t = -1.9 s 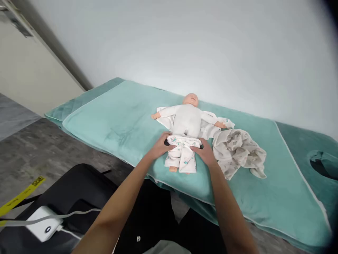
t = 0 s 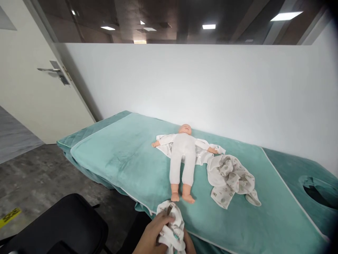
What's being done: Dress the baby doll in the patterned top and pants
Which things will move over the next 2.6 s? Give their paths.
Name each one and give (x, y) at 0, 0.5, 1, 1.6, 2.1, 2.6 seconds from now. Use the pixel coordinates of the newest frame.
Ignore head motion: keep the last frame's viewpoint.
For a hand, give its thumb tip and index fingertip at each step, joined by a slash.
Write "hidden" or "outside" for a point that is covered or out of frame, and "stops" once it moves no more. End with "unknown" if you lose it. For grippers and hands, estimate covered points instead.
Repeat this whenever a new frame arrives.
white pants with teal print: (172, 227) (147, 234) (157, 167) (157, 156) stops
left hand: (165, 242)/(177, 226) (141, 203)/(141, 202) (158, 151)/(155, 145) (163, 167)/(162, 169) (178, 168)/(179, 168) (185, 170)/(188, 163)

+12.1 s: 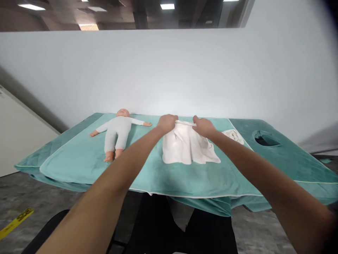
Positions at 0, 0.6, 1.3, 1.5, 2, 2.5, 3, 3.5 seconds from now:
white top with beige pattern: (186, 145) (178, 135) (175, 143) (174, 140) (176, 140) (175, 138) (173, 142) (173, 142)
left hand: (171, 123)/(174, 123) (152, 117)/(154, 116) (156, 128)/(154, 128) (157, 128)/(155, 128) (164, 141)/(167, 137) (156, 152)/(159, 151) (137, 140)/(137, 139) (139, 136)/(138, 134)
right hand: (194, 126)/(194, 121) (207, 123)/(201, 121) (193, 130)/(195, 130) (191, 130)/(193, 128) (187, 138)/(186, 134) (194, 148)/(190, 148) unknown

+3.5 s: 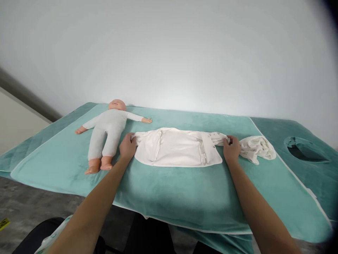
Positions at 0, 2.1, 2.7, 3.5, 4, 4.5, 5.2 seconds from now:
white top with beige pattern: (178, 148) (180, 147) (177, 147) (178, 146) (178, 143) (179, 140) (178, 139)
left hand: (134, 137)/(133, 134) (165, 167)/(170, 163) (166, 167)/(166, 167) (170, 133)/(171, 132) (171, 133)/(170, 127) (171, 134)/(170, 126) (171, 147)/(174, 142)
right hand: (226, 139)/(227, 136) (191, 144)/(191, 146) (179, 136)/(187, 130) (180, 134)/(186, 126) (181, 132)/(188, 126) (184, 130)/(190, 122) (178, 144)/(182, 136)

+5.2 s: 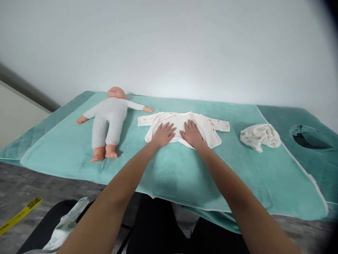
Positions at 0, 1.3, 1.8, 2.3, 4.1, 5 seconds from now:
baby doll: (111, 111) (111, 111) (111, 111) (113, 116) (185, 134) (189, 131)
white top with beige pattern: (180, 128) (183, 132) (181, 138) (181, 138) (174, 137) (169, 138)
left hand: (174, 136)/(176, 131) (150, 144)/(154, 146) (97, 127)/(96, 121) (102, 127)/(112, 126) (156, 124)/(154, 120) (156, 121)/(158, 122)
right hand: (181, 132)/(184, 124) (223, 151)/(219, 150) unknown

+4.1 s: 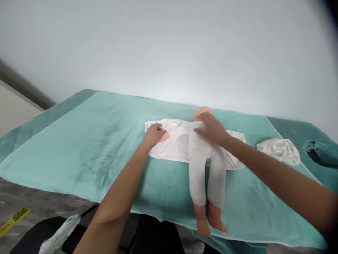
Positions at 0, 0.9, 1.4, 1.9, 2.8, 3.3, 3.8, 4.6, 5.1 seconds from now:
baby doll: (206, 147) (206, 141) (205, 140) (203, 138) (200, 139) (198, 134) (189, 132) (184, 129) (192, 136)
white top with beige pattern: (182, 145) (180, 147) (183, 146) (178, 140) (199, 129) (215, 147) (211, 148) (229, 143) (218, 135)
left hand: (167, 131)/(164, 126) (170, 129)/(171, 129) (179, 135)/(176, 134) (180, 131)/(176, 132) (209, 142)/(202, 135) (222, 145)/(220, 143) (214, 125)/(218, 123) (210, 127)/(211, 124) (205, 121)/(206, 123)
right hand: (190, 134)/(188, 127) (173, 131)/(175, 128) unknown

